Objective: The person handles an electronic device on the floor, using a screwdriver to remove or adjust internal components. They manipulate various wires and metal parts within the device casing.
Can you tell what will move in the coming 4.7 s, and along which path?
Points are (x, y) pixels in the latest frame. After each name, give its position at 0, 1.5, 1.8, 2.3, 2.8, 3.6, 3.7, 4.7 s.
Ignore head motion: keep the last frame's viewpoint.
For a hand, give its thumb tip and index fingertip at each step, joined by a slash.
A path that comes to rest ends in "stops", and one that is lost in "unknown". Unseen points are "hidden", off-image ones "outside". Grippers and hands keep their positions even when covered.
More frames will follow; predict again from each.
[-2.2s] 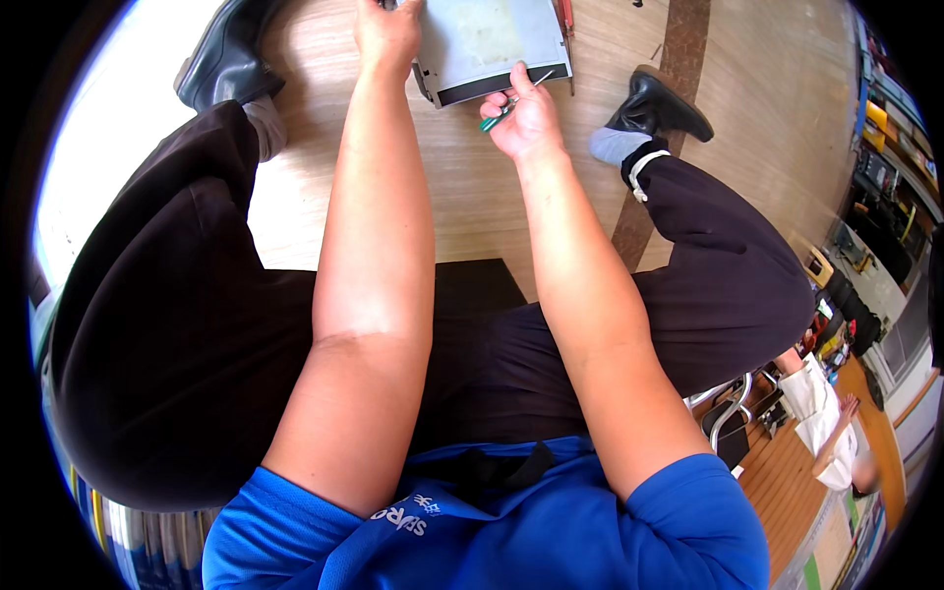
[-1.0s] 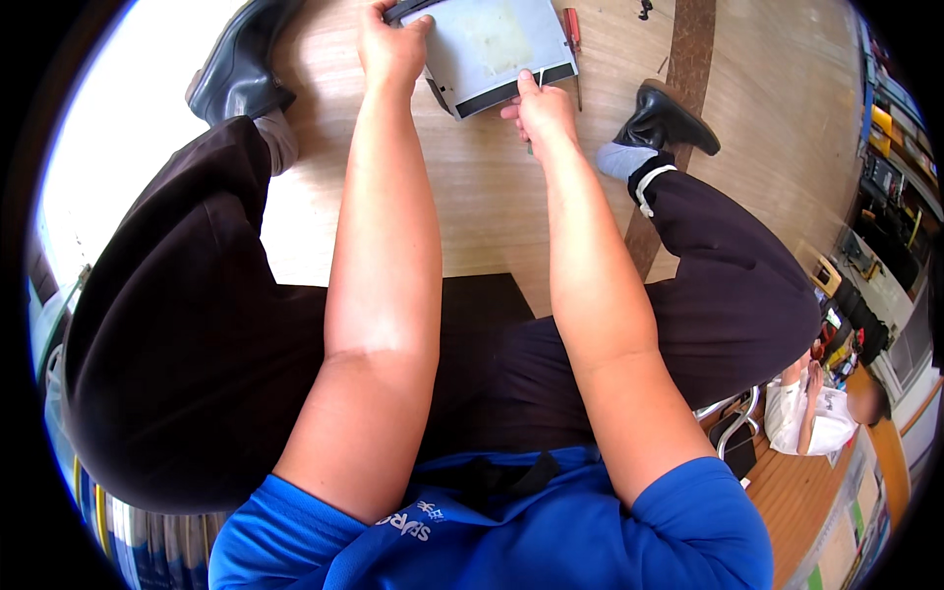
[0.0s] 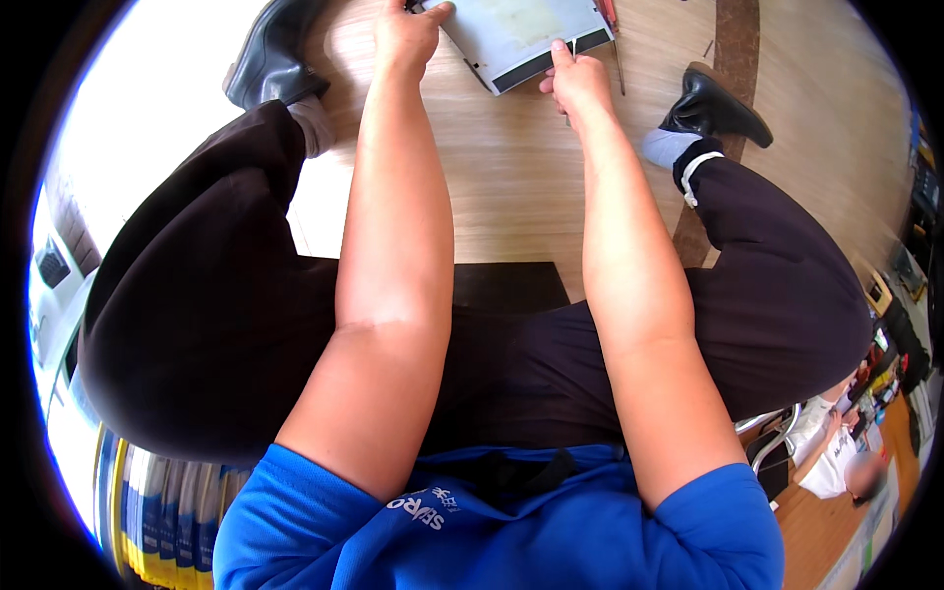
silver car stereo unit with black faceplate: (522, 28) (481, 3) (459, 1) outside stops
small green-handled screwdriver: (572, 71) (567, 47) (532, 90) outside outside outside outside hidden
left hand: (445, 9)/outside (450, 45)/(435, 39) (410, 45)/(388, 48) unknown
right hand: (554, 39)/(550, 68) (553, 45)/(567, 29) (517, 84)/(540, 97) outside (793, 18)/(777, 1) outside outside unknown

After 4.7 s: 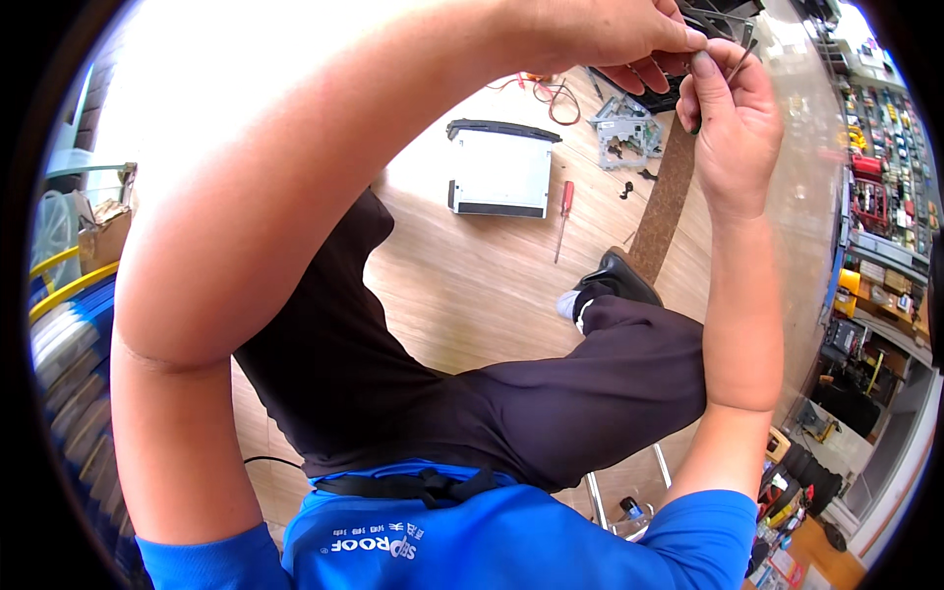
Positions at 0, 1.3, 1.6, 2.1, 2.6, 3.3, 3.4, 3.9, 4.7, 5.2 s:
small green-handled screwdriver: (730, 75) hidden (559, 151) (555, 149) (548, 149) stops
left hand: (718, 34)/(683, 68) (568, 39)/(544, 35) (529, 84)/(524, 68) (539, 79)/(539, 61) (532, 83)/(517, 61) stops
right hand: (700, 56)/(694, 47) (579, 69)/(575, 76) (553, 149)/(554, 150) stops

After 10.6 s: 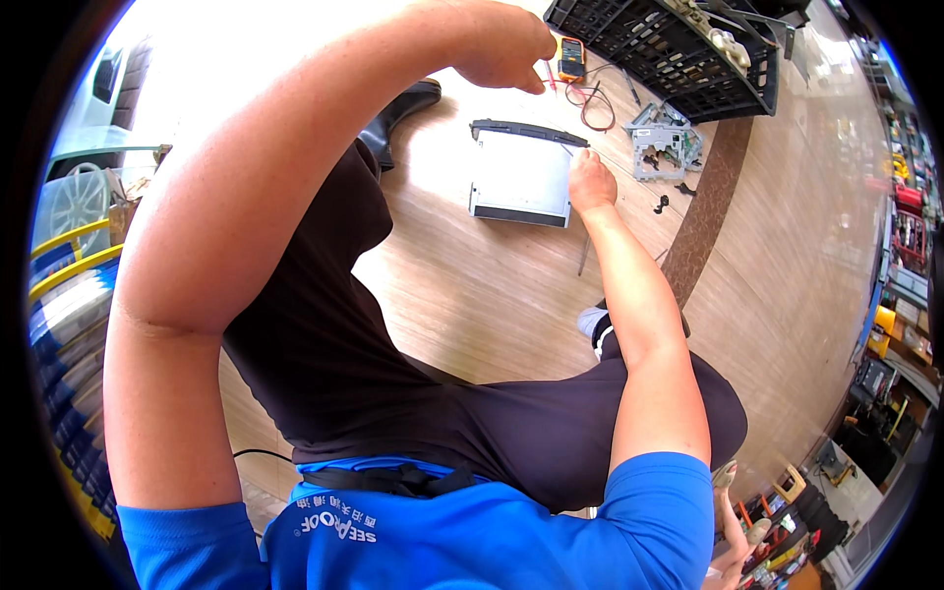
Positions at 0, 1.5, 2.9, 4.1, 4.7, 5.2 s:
left hand: (528, 87)/(527, 61) (532, 87)/(529, 63) (532, 88)/(521, 70) (527, 86)/(511, 71) stops

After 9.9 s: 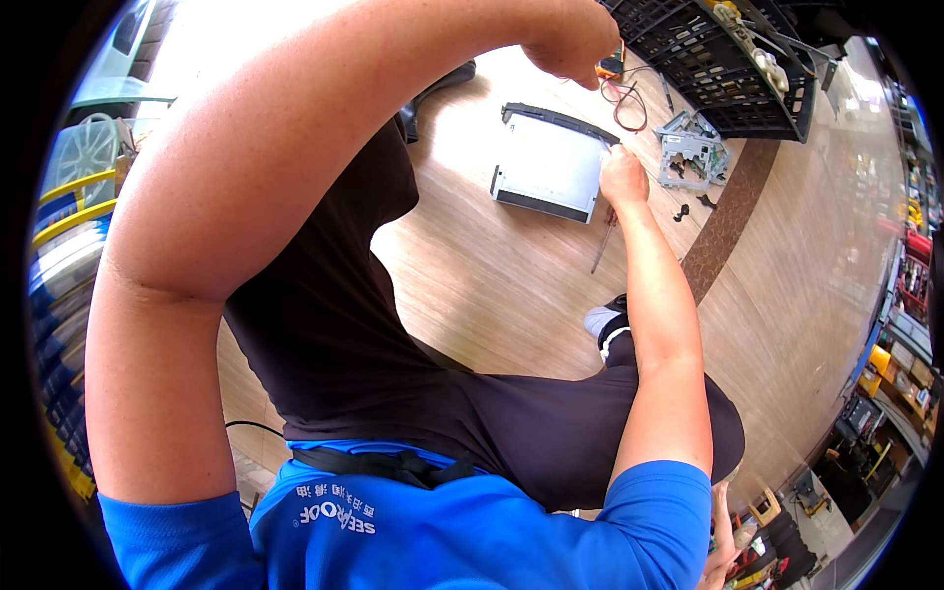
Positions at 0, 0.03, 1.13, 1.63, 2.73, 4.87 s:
small green-handled screwdriver: (609, 152) (610, 152) (611, 152) (610, 152) (626, 153) (630, 155)
right hand: (605, 153)/(613, 158) (606, 154)/(614, 158) (604, 157)/(612, 155) (604, 153)/(614, 157) (626, 168)/(628, 162) (634, 167)/(632, 163)

